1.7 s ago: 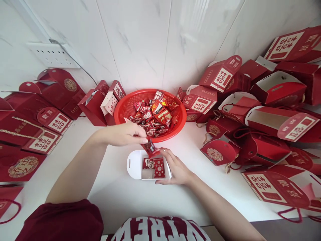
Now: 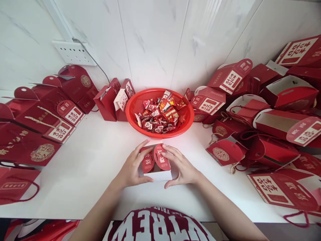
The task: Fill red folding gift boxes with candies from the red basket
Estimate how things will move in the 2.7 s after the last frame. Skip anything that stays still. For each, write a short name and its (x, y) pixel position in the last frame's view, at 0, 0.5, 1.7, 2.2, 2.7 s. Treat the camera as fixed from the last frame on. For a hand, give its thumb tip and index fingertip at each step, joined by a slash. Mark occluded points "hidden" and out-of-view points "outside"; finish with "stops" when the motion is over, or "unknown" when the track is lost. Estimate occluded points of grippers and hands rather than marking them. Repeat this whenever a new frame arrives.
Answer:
left hand: (155, 183)/(153, 148) (144, 162)/(141, 142) (150, 171)/(148, 148) (149, 170)/(153, 151) (150, 168)/(153, 153)
right hand: (165, 189)/(162, 153) (165, 184)/(161, 171) (166, 175)/(161, 163) (181, 189)/(175, 151) (156, 178)/(155, 160)

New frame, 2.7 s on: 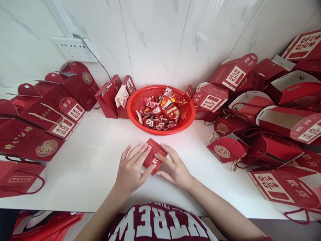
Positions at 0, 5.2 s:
right hand: (157, 173)/(155, 155) (165, 168)/(159, 166)

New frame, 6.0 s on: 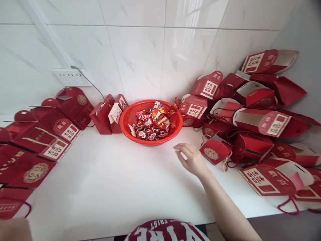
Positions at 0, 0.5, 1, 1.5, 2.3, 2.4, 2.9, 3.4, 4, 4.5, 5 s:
red gift box with gold emblem: (216, 150) (214, 148) (167, 168) (157, 170) (159, 171) (161, 170) (161, 174) (156, 173) (157, 168) (161, 160) (158, 159)
right hand: (179, 153)/(174, 149) (217, 151)/(224, 140) (182, 179)/(176, 183) (172, 180)/(166, 180) (166, 174)/(165, 168) (168, 165)/(168, 159) (166, 162)/(162, 160) (165, 158)/(157, 156) (170, 148)/(164, 157) (168, 123)/(170, 129) unknown

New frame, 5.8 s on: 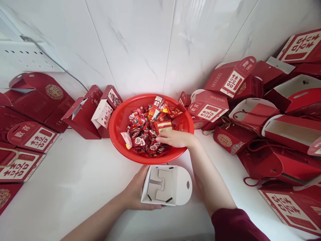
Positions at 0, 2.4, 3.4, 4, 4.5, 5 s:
right hand: (158, 139)/(159, 143) (163, 187)/(158, 191) (170, 141)/(163, 140) (163, 145)/(158, 149) (164, 150)/(160, 147) (161, 139)/(159, 144)

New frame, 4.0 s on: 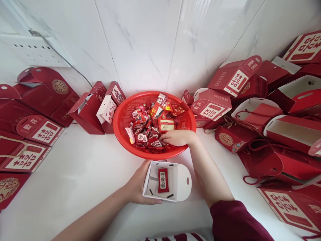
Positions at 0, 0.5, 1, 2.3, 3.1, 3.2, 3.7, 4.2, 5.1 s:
small pink round-topped candy: hidden hidden hidden (160, 144) (162, 131) (163, 129) (178, 123) stops
right hand: (165, 141)/(160, 145) (166, 146)/(162, 143) (163, 135)/(161, 140) (161, 145)/(154, 141) (160, 132)/(160, 128) (160, 128)/(160, 127) (182, 118)/(179, 119) (167, 143)/(160, 141) (167, 137)/(158, 137)

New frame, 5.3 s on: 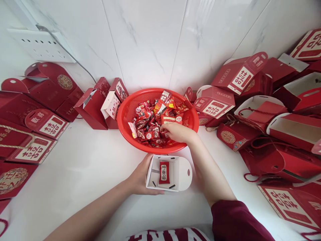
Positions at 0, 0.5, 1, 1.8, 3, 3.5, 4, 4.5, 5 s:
red candy with gold print: hidden hidden hidden hidden (162, 141) (160, 179) stops
large red and cream snack packet: (169, 120) (169, 120) (169, 120) (169, 120) (169, 120) (169, 120) (169, 123) (165, 139) (165, 139)
right hand: (169, 133)/(160, 133) (164, 131)/(158, 132) (165, 129)/(163, 132) (167, 126)/(157, 127) (161, 134)/(159, 138) (174, 143)/(164, 144) (163, 120)/(164, 119) (174, 124)/(168, 121) unknown

